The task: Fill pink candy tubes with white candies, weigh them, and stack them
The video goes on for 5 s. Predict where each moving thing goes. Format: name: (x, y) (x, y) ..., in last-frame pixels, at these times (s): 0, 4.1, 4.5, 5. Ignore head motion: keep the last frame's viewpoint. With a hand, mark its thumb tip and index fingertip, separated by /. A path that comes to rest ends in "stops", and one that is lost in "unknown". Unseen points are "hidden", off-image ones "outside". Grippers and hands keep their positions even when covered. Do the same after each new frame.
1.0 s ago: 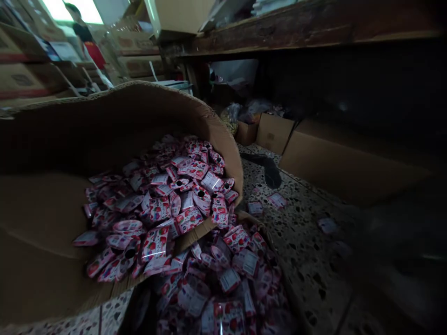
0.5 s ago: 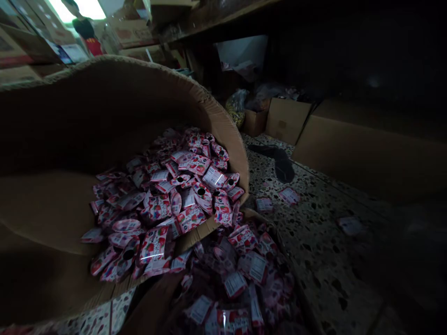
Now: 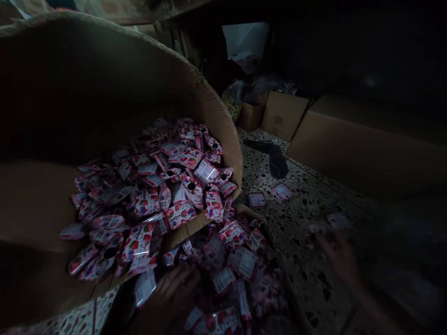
left hand: (181, 297)/(199, 278) (224, 306)/(227, 280) (62, 230)/(60, 223) (88, 218)/(93, 215)

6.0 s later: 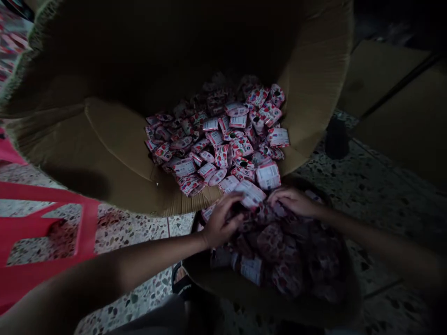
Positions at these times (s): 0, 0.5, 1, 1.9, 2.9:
small cardboard box of pink candy packets: (272, 251) (272, 251) (272, 251) (272, 251) (269, 235)
left hand: (243, 217)/(245, 203) (203, 150)/(192, 148) (234, 173)/(230, 164) (204, 200)/(207, 192) (242, 227)/(247, 197)
right hand: (276, 199)/(274, 208) (285, 131)/(276, 127) (265, 160)/(258, 162) (285, 190)/(278, 192) (280, 179)/(277, 182)

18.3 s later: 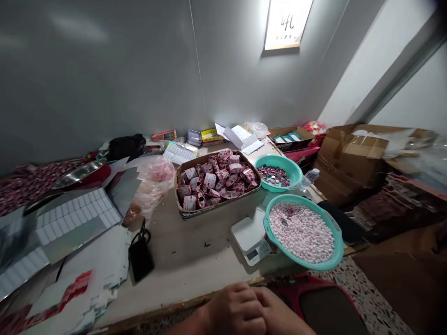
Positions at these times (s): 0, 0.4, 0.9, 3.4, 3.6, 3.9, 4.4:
white digital scale: (251, 240) (251, 240) (253, 236) (254, 225) stops
teal basket of white candies: (304, 232) (304, 232) (304, 232) (302, 221) stops
pink candy tube packet: hidden hidden hidden (197, 200) (197, 193) (243, 220) (278, 238)
left hand: (265, 326)/(257, 326) (244, 262)/(241, 259) (253, 253)/(247, 256) (207, 199)/(202, 197) (206, 195)/(200, 194) (246, 225)/(238, 220) (284, 246)/(274, 229)

